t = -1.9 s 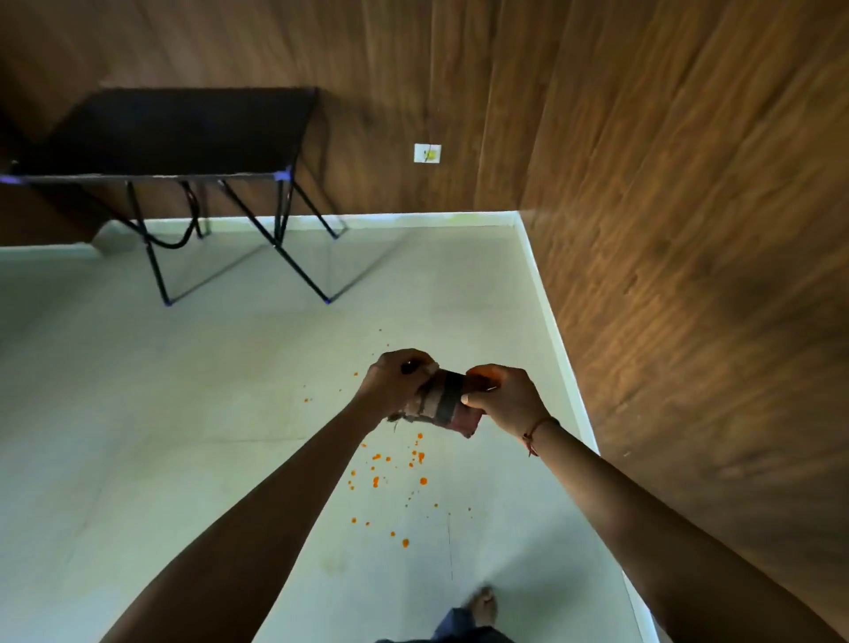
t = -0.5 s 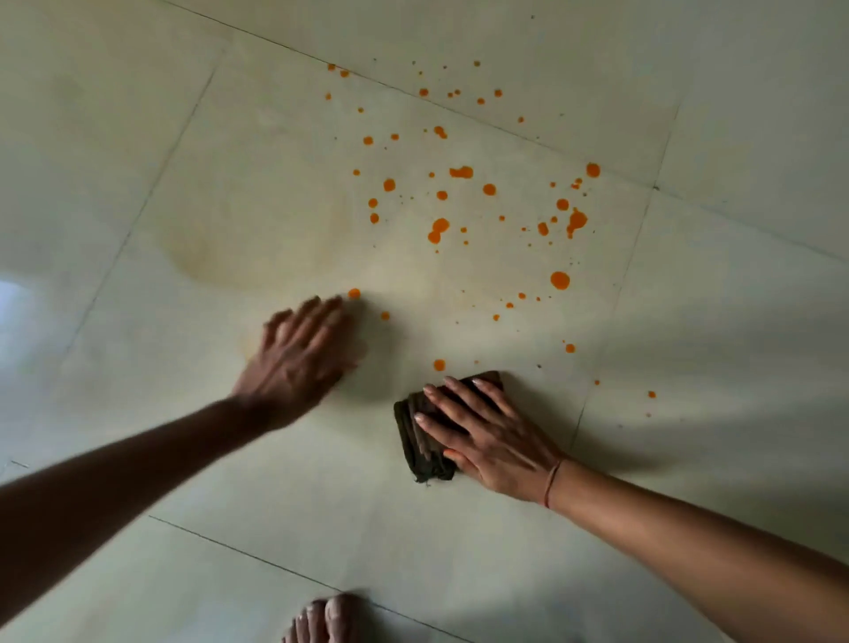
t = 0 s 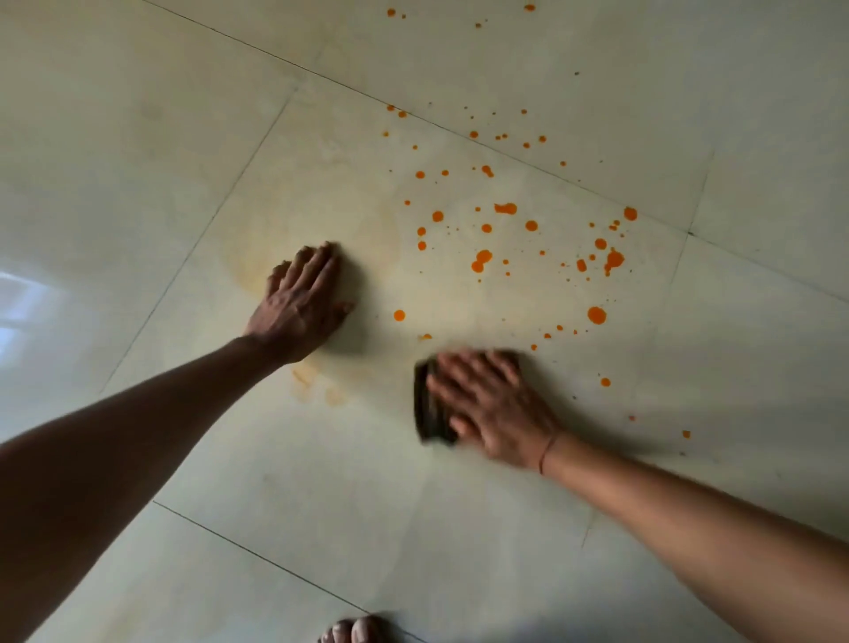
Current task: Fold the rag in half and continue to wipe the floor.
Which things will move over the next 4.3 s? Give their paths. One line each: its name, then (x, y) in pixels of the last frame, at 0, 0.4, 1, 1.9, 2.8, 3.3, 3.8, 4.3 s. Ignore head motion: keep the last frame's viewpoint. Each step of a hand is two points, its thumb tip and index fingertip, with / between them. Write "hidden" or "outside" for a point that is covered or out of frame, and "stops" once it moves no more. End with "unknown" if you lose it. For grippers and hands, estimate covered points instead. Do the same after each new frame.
dark brown striped rag: (458, 395) (431, 354) (580, 386) (734, 390) (488, 330) (484, 319) (486, 243) (445, 245)
left hand: (349, 307)/(332, 260) (339, 296)/(333, 252) (533, 361)/(545, 321) (605, 390)/(627, 349) (384, 277)/(365, 235) (359, 257)/(346, 219) (359, 255)/(346, 218) (346, 255)/(333, 219)
right hand: (454, 415)/(433, 371) (422, 371)/(409, 327) (563, 404)/(575, 361) (707, 388)/(736, 374) (471, 353)/(475, 309) (475, 336)/(474, 293) (475, 260)/(491, 228) (425, 264)/(445, 229)

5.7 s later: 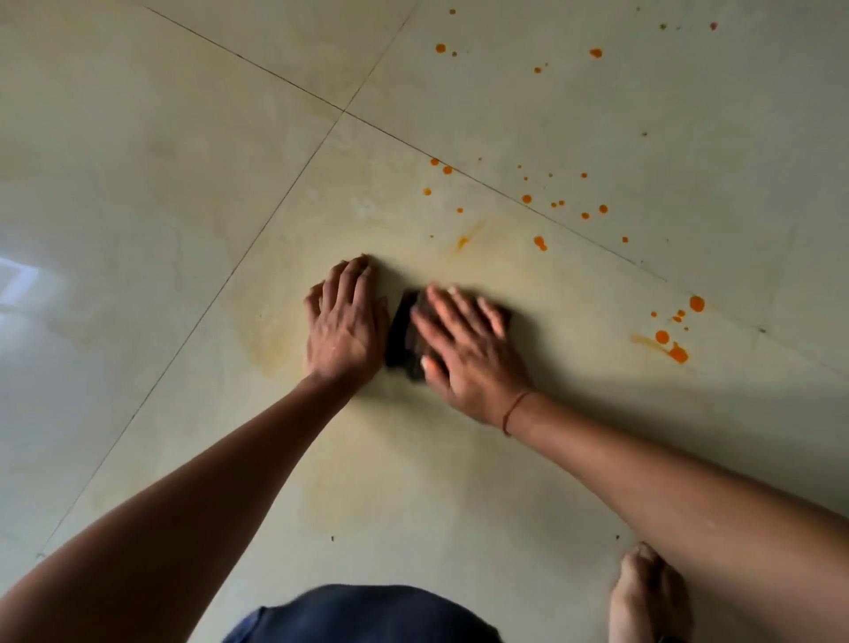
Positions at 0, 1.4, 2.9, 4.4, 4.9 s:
dark brown striped rag: (435, 331) (527, 243) (659, 221) (492, 46) (440, 52)
left hand: (379, 303)/(369, 271) (479, 307)/(404, 224) (519, 316)/(554, 210) (401, 6)/outside (392, 13)/outside
right hand: (427, 353)/(423, 305) (524, 269)/(502, 229) (644, 239)/(654, 206) (479, 56)/(492, 33) (430, 70)/(431, 37)

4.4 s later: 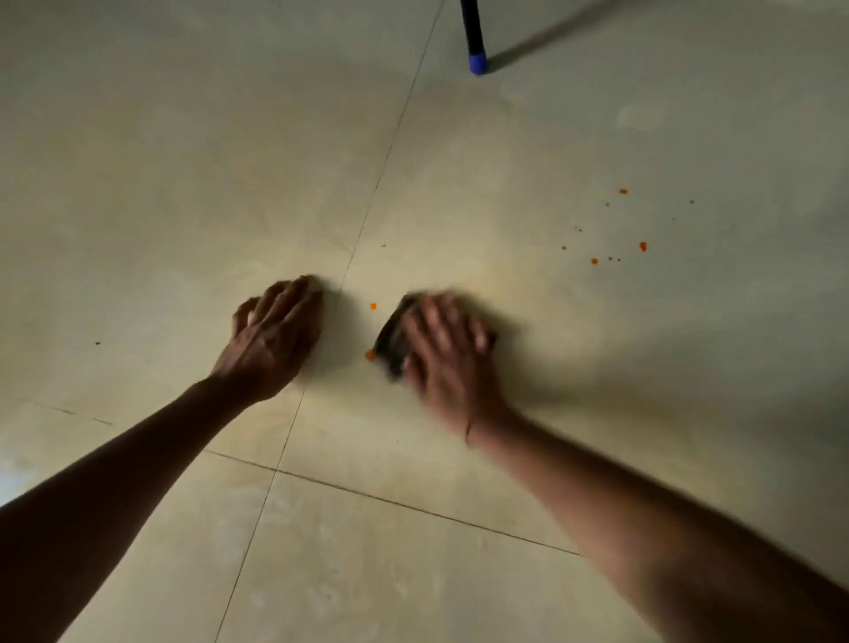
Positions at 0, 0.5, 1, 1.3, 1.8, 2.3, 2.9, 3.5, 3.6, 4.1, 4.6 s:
dark brown striped rag: (424, 334) (370, 358) (398, 378) (285, 458) (422, 335) (603, 298) (700, 193) (642, 226) (707, 228) (610, 253) (439, 280)
left hand: (316, 332)/(317, 293) (308, 329)/(313, 293) (303, 324)/(303, 290) (209, 362)/(205, 324) (266, 347)/(255, 309) (525, 250)/(517, 223) (529, 242)/(516, 226) (525, 238)/(514, 223) (524, 239)/(512, 225) (495, 250)/(480, 219) (268, 288)/(238, 268)
right hand: (414, 356)/(421, 314) (363, 386)/(356, 339) (395, 400)/(380, 351) (279, 497)/(258, 445) (420, 354)/(408, 313) (594, 315)/(602, 275) (684, 200)/(703, 182) (642, 242)/(642, 213) (695, 238)/(706, 216) (598, 272)/(611, 241) (440, 301)/(432, 263)

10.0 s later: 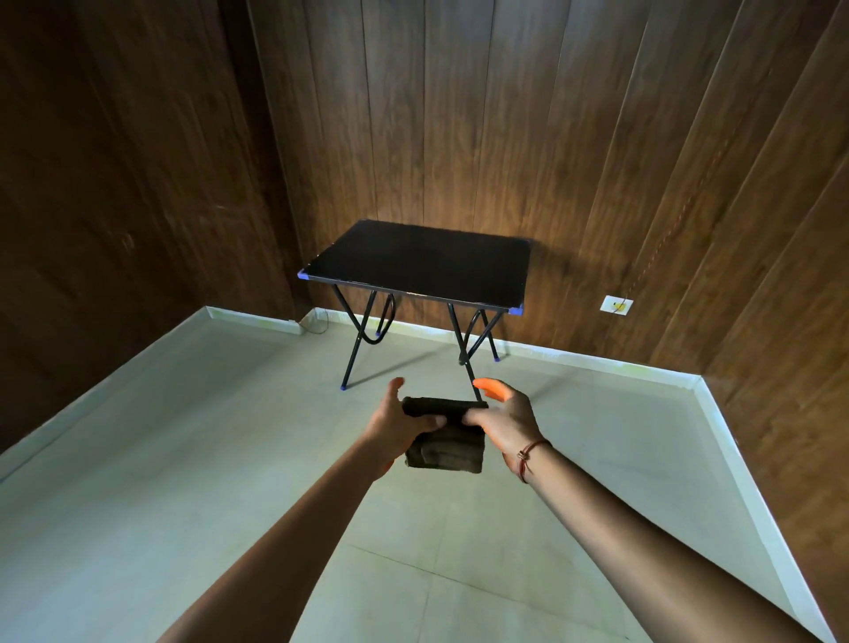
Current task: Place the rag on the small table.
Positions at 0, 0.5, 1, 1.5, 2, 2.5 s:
dark brown striped rag: (446, 434) (415, 412) (416, 363) (450, 293) (482, 275) (496, 291)
left hand: (443, 421)/(409, 385) (405, 390)/(395, 395) (404, 334)/(401, 341) (440, 283)/(431, 277) (470, 278)/(472, 272) (485, 294)/(489, 291)
right hand: (465, 418)/(471, 384) (435, 397)/(435, 393) (421, 363)/(425, 354) (462, 283)/(461, 282) (491, 281)/(494, 272) (501, 291)/(504, 294)

